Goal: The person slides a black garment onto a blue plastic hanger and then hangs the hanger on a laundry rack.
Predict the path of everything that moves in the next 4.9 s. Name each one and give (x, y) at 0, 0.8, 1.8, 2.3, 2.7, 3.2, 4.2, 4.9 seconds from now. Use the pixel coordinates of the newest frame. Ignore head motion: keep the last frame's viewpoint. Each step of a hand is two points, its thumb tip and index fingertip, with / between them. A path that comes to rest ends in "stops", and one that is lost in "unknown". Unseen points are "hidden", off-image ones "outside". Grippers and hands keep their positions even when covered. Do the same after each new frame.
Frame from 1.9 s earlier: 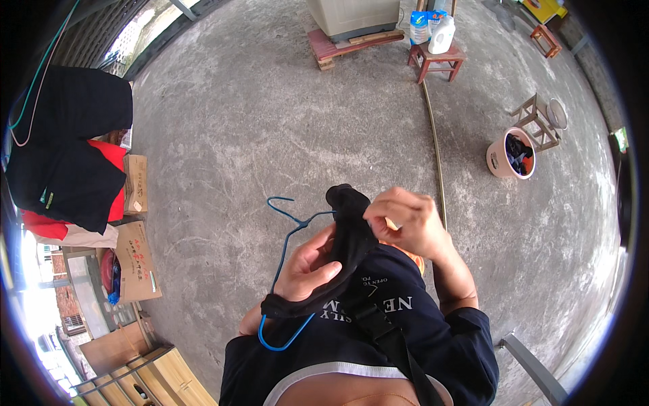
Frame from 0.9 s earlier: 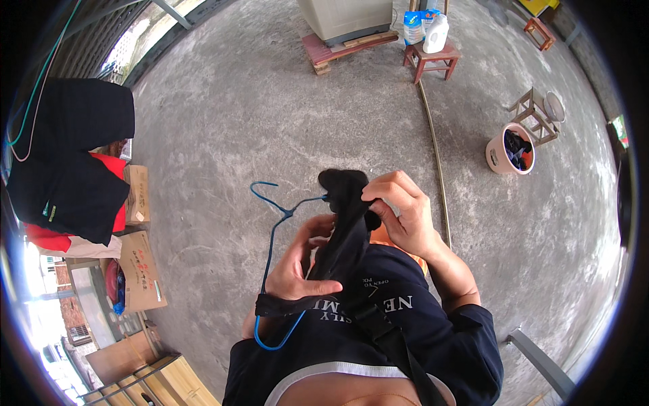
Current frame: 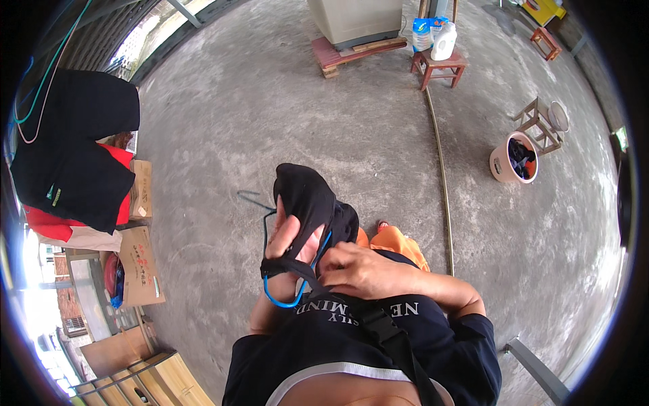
black tank top: (309, 211) (334, 209) (353, 243) (274, 195) (224, 192) (214, 218) (194, 246) (165, 246)
blue plastic hanger: (272, 221) (285, 211) (309, 202) (293, 161) (226, 131) (172, 169) (167, 173) (136, 176)
left hand: (290, 219)/(295, 187) (290, 195)/(340, 182) (343, 289)/(368, 248) (263, 225)/(258, 211) (249, 224)/(245, 219) (186, 168)/(169, 159) (163, 213)/(169, 211) (145, 204)/(148, 204)
right hand: (334, 292)/(322, 281) (332, 252)/(325, 244) (337, 190)/(319, 185) (284, 155)/(277, 143) (222, 120)/(203, 109) (174, 166)/(164, 148) (172, 189)/(144, 178) (158, 218)/(147, 221)

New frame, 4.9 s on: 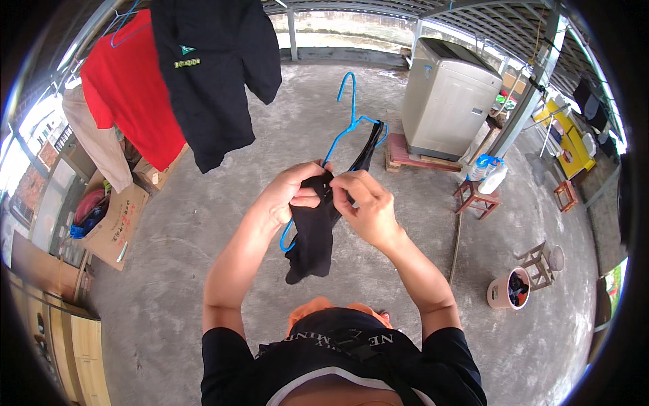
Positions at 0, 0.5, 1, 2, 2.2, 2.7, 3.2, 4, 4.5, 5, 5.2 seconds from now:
black tank top: (316, 221) (320, 235) (319, 236) (319, 234) (318, 228) (306, 228) (332, 240) (347, 222) (276, 143) (242, 86) (261, 61)
blue plastic hanger: (343, 140) (339, 140) (350, 138) (341, 141) (333, 137) (337, 159) (308, 164) (344, 116) outside outside outside
left hand: (322, 169)/(328, 171) (312, 172)/(318, 172) (317, 171)/(326, 171) (312, 174)/(322, 174) (299, 177)/(308, 176) (282, 209)/(291, 208) (253, 184)/(254, 188) (264, 156)/(258, 142) (256, 207)/(259, 204) (240, 230)/(243, 229) (244, 238)/(248, 237)
right hand: (339, 191)/(337, 184) (337, 191)/(340, 186) (334, 202)/(335, 198) (348, 201)/(350, 198) (410, 198)/(408, 201) (398, 198)/(413, 173) (392, 198)/(404, 169) (407, 182)/(397, 185) (234, 26)/(241, 32) outside outside

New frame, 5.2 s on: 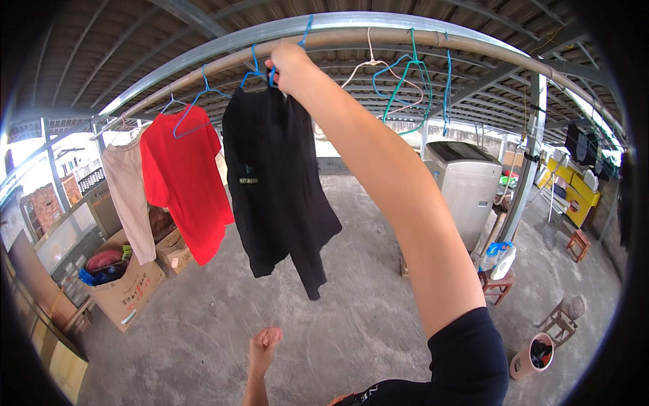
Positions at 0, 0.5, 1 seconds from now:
black tank top: (296, 183) (323, 179) (360, 188)
blue plastic hanger: (286, 61) (332, 73) (339, 81)
left hand: (274, 333)/(277, 333) (287, 341)/(291, 342) (352, 380)/(353, 383)
right hand: (271, 54)/(264, 53) (312, 76)/(312, 79) (437, 322)/(435, 306)

